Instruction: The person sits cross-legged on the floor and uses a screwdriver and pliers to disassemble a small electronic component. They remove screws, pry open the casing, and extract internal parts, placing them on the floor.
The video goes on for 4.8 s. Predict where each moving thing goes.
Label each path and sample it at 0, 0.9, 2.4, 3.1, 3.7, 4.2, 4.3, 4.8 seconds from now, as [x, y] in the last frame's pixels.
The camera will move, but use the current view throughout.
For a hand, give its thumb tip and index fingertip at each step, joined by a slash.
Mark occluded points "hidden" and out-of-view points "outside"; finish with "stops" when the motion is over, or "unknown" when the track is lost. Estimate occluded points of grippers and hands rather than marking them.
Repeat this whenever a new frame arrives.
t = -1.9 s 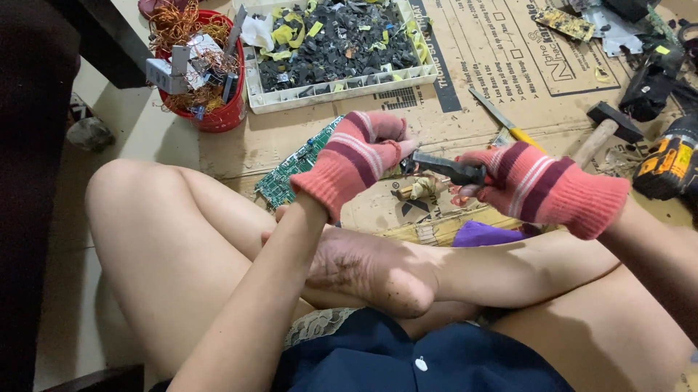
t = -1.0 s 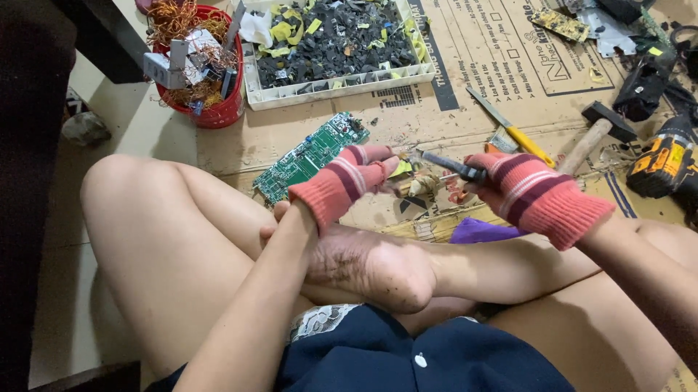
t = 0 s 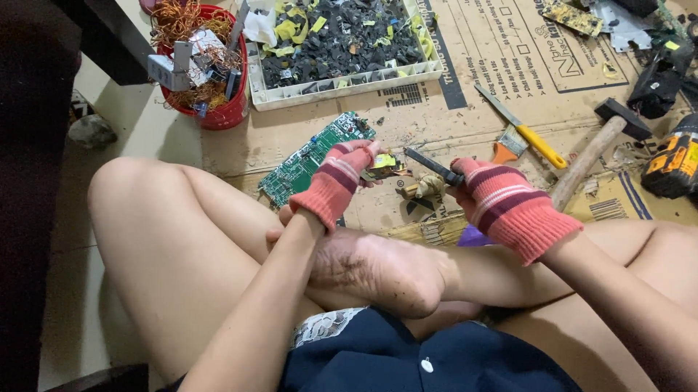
red and black pliers: [442, 171] [424, 195] [470, 152] stops
small copper-wound transformer: [383, 166] [382, 176] [375, 177] [411, 168] [420, 169] [410, 168] [404, 167] [426, 149]
left hand: [375, 140]/[379, 147] [370, 141]/[375, 157] [345, 126]/[376, 167] [359, 158]/[372, 165] [405, 152]/[400, 147] [402, 141]/[398, 133] [396, 133]/[393, 124] [402, 114]/[401, 106]
right hand: [454, 193]/[457, 182] [439, 215]/[423, 203] [400, 168]/[401, 171] [439, 156]/[429, 155] [439, 153]/[435, 155] [427, 165]/[417, 164] [425, 166]/[413, 167] [456, 134]/[435, 132]

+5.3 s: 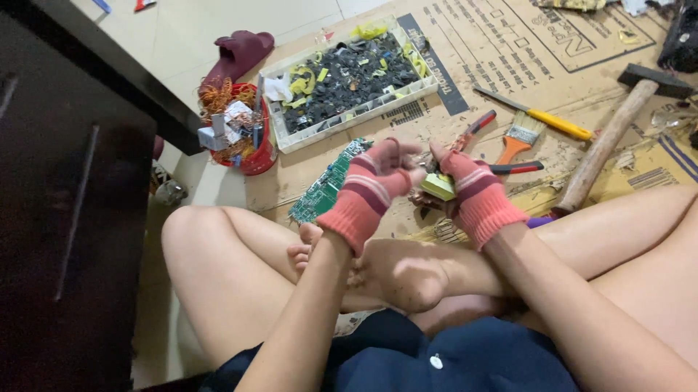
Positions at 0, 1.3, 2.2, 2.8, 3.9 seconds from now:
small copper-wound transformer: [437, 181] [427, 190] [478, 159] [457, 189] [362, 182]
strip of yellow tape: hidden hidden [455, 177] [446, 214] [375, 201]
left hand: [419, 172]/[418, 148] [408, 212]/[400, 222] [448, 224]/[432, 214] [441, 181]/[424, 183] [329, 169]/[339, 182]
right hand: [431, 138]/[440, 150] [401, 174]/[420, 168] [503, 135]/[486, 142] [458, 131]/[449, 146] [379, 213]/[385, 220]

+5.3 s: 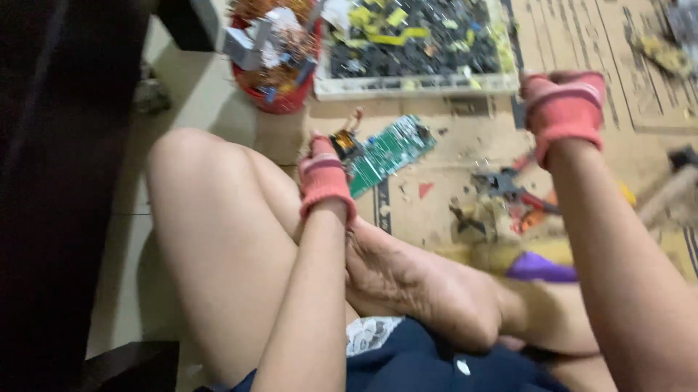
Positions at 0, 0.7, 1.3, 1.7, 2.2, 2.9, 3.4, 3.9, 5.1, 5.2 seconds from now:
small copper-wound transformer: [346, 144] [348, 157] [386, 145] [470, 163] [526, 219] [525, 216] [529, 226] [537, 201] [522, 192] [519, 192]
left hand: [312, 131]/[333, 153] [332, 134]/[341, 158] [376, 123]/[364, 140] [474, 130]/[439, 149] [531, 146]/[516, 160] [564, 146]/[531, 171] [585, 152]/[546, 180] [526, 188]/[522, 169] [522, 197]/[491, 175] [513, 189]/[482, 169]
right hand: [527, 80]/[524, 84] [477, 234]/[462, 218] [462, 203]/[458, 191] [518, 160]/[508, 153] [572, 209]/[545, 222] [512, 224]/[530, 203] [516, 221]/[533, 207] [548, 209]/[559, 198] [558, 191]/[551, 182] [555, 195]/[545, 183]

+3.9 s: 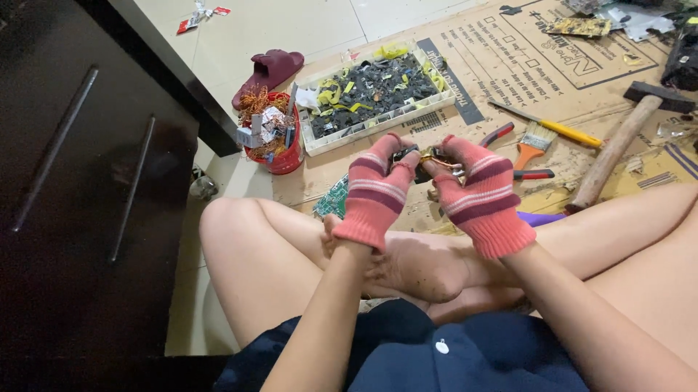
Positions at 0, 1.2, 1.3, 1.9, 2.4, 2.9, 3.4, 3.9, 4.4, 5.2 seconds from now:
small copper-wound transformer: [423, 161] [432, 164] [431, 165] [411, 167] [418, 169] [410, 178] [414, 181] [411, 194] [412, 195] [393, 195]
yellow-handled knife: [545, 124] [545, 124] [545, 124] [545, 124] [545, 124] [545, 124] [545, 124] [545, 124] [545, 124] [520, 133]
left hand: [411, 156]/[410, 146] [427, 166]/[415, 164] [423, 164]/[410, 163] [388, 159]/[409, 166] [396, 167]/[413, 174] [398, 158]/[423, 170] [396, 153]/[419, 184] [390, 169]/[427, 178] [393, 174]/[420, 181] [392, 165]/[430, 163]
right hand: [426, 162]/[433, 153] [443, 152]/[453, 150] [440, 154]/[448, 153] [425, 164]/[424, 145] [439, 171]/[426, 155] [414, 176]/[418, 176] [425, 184]/[418, 173] [493, 132]/[487, 125] [419, 174]/[420, 174] [513, 143]/[525, 117]

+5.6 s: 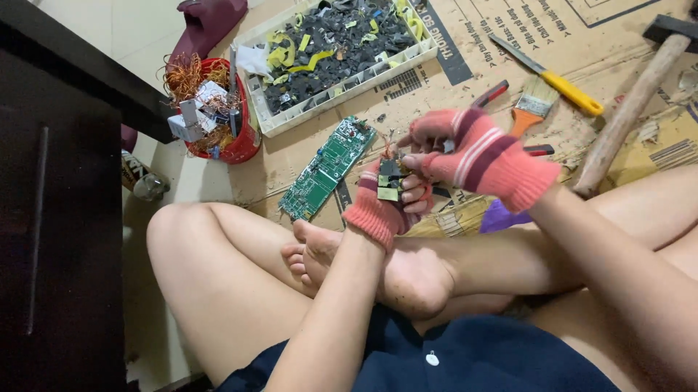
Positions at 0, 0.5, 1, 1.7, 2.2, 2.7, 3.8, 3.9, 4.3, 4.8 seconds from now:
yellow-handled knife: [548, 76] [548, 76] [548, 76] [548, 76] [548, 76] [531, 71] [395, 176] [392, 174] [389, 163] [406, 176]
left hand: [379, 153]/[419, 151] [380, 152]/[400, 163] [370, 154]/[397, 162] [346, 149]/[381, 139] [352, 145]/[383, 139] [362, 153]/[401, 156] [362, 142]/[394, 162] [363, 140]/[387, 161] stops
right hand: [413, 156]/[410, 155] [407, 163]/[414, 164] [406, 163]/[407, 166] [408, 171]/[394, 172] [397, 175]/[392, 170] [542, 48]/[558, 53] [414, 180]/[399, 155] [414, 178]/[398, 153] [407, 175]/[398, 154] [409, 178]/[393, 157]

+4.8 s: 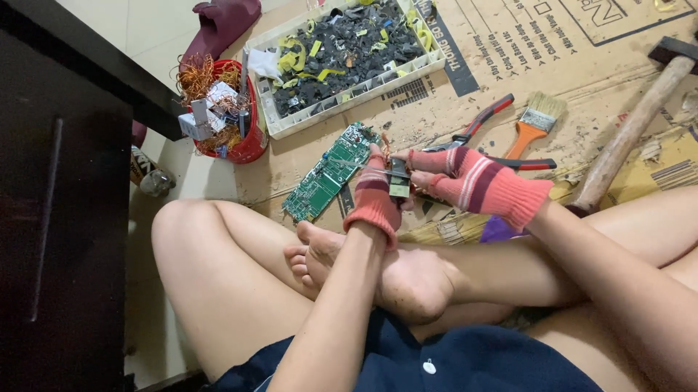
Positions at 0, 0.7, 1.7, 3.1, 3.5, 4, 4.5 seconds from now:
small copper-wound transformer: [399, 177] [392, 172] [403, 162] hidden hidden [375, 190] [375, 190]
yellow-handled knife: [412, 177] [396, 171] [359, 44] outside stops
wooden-handled hammer: [631, 131] [631, 131] [631, 131] [631, 131] [653, 112] [634, 107] [641, 106]
metal punch with cloth wrapping: [439, 184] [439, 184] [439, 184] [439, 184] [425, 169] [333, 130] [341, 129]
left hand: [367, 142]/[394, 165] [374, 142]/[389, 157] [408, 172]/[396, 154] [427, 167]/[418, 156] [407, 156]/[397, 149] [327, 121]/[329, 124] [346, 102]/[348, 118]
right hand: [415, 180]/[400, 159] [411, 182]/[398, 155] [379, 64]/[391, 36] [539, 160]/[575, 139] [652, 129]/[685, 129] [614, 117]/[644, 130] [634, 92]/[632, 99]

